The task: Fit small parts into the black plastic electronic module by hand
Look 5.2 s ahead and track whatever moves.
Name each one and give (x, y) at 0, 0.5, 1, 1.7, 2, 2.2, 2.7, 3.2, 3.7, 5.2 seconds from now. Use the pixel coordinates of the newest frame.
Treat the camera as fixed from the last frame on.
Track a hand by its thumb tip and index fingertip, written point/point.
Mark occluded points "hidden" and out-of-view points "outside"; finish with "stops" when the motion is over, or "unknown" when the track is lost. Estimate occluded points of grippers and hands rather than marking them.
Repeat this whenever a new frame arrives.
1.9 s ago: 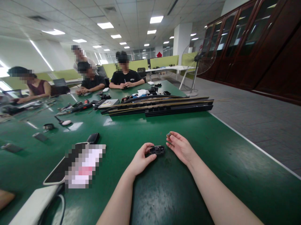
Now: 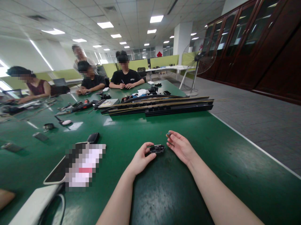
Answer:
small circuit board: (168, 134) (161, 141) (158, 150) (157, 149) (156, 148) (156, 147) stops
left hand: (157, 154)/(154, 146) (157, 155)/(154, 146) (157, 156)/(155, 147) (155, 152)/(153, 145) (155, 151)/(152, 144) stops
right hand: (171, 136)/(170, 132) (161, 144)/(161, 139) (160, 154)/(156, 151) (159, 154)/(155, 147) (160, 148)/(156, 146) (160, 146)/(155, 146) (162, 142)/(158, 142) (162, 142)/(158, 141) (162, 142)/(158, 142) (159, 149)/(158, 141)

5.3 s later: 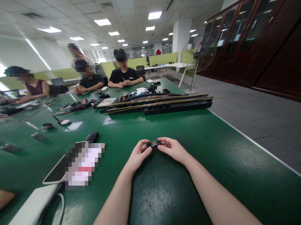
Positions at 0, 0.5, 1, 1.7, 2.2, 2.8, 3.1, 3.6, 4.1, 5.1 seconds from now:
small circuit board: (154, 144) (154, 142) (154, 142) (153, 144) (151, 143) (153, 145) (154, 147) (154, 144) (158, 140) (167, 132)
left hand: (152, 148)/(150, 142) (151, 146)/(149, 140) (142, 138)/(151, 138) (144, 141)/(153, 137) (142, 140)/(154, 138) (145, 141)/(153, 141) (147, 141)/(154, 142) (145, 141)/(152, 142) stops
right hand: (158, 147)/(157, 140) (158, 146)/(157, 140) (158, 145)/(157, 138) (157, 147)/(155, 141) (157, 147)/(154, 138) (155, 149)/(151, 143) (157, 151)/(152, 148) (157, 147)/(154, 142) (159, 142)/(158, 138) (169, 134)/(168, 131)

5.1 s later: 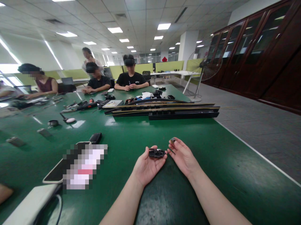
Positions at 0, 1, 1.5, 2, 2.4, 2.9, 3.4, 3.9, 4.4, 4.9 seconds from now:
small circuit board: (173, 140) (173, 140) (173, 139) (169, 141) (161, 148) (158, 156) (159, 157) (156, 153) stops
right hand: (175, 142)/(174, 139) (175, 142)/(175, 139) (175, 141)/(174, 139) (171, 144)/(170, 140) (162, 151)/(161, 145) (161, 161)/(156, 155) (161, 162)/(156, 157) (161, 159)/(158, 149) (160, 155)/(159, 149) (160, 155)/(159, 148)

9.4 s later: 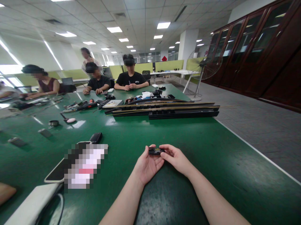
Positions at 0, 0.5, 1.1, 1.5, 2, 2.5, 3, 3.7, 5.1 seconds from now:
small circuit board: (158, 151) (157, 151) (158, 150) (158, 150) (157, 150) (157, 151) (155, 153) (157, 155) (166, 144)
right hand: (160, 154)/(159, 148) (160, 154)/(159, 148) (160, 154)/(159, 147) (160, 154)/(159, 147) (161, 154)/(159, 147) (160, 155)/(159, 148) (161, 157)/(157, 149) (159, 160)/(156, 155) (168, 146)/(168, 143)

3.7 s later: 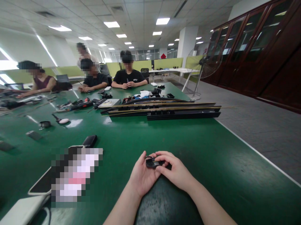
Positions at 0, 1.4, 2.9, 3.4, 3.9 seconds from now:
small circuit board: (156, 162) (166, 150) (172, 146) (162, 152) (156, 164)
right hand: (158, 168)/(155, 163) (168, 153)/(168, 148) (175, 148)/(174, 143) (163, 156)/(162, 149) (159, 170)/(153, 164)

